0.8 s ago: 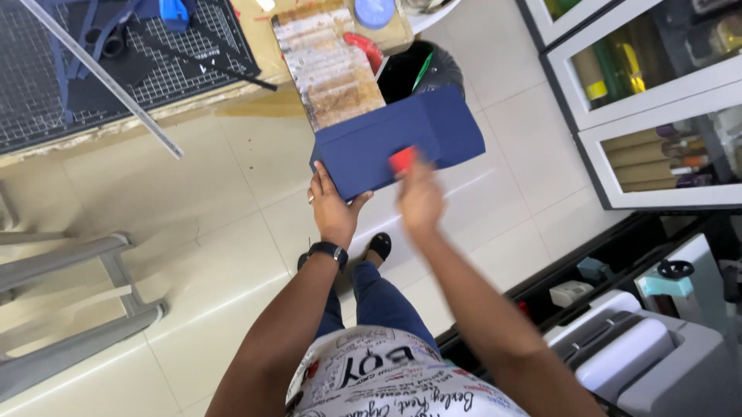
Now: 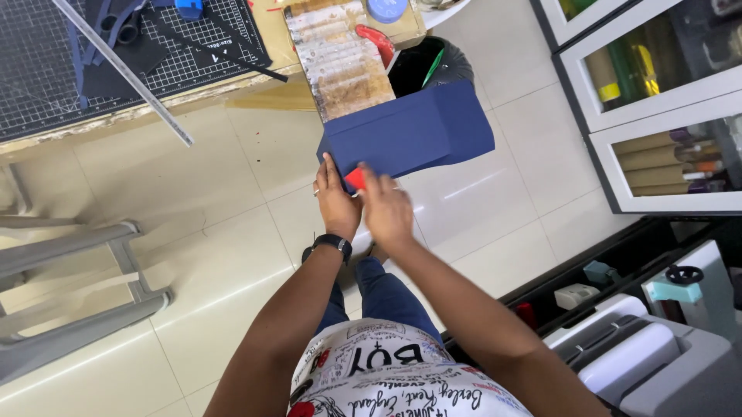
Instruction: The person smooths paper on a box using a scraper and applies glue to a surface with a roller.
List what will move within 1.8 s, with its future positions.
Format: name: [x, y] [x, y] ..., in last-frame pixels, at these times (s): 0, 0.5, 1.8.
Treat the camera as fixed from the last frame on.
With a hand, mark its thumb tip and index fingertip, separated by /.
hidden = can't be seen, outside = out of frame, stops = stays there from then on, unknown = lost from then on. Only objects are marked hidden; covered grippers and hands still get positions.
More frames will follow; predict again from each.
red plastic scraper: [356, 178] [376, 170] [346, 171]
right hand: [359, 191]/[364, 165] [382, 181]/[387, 155] [362, 167]/[352, 164]

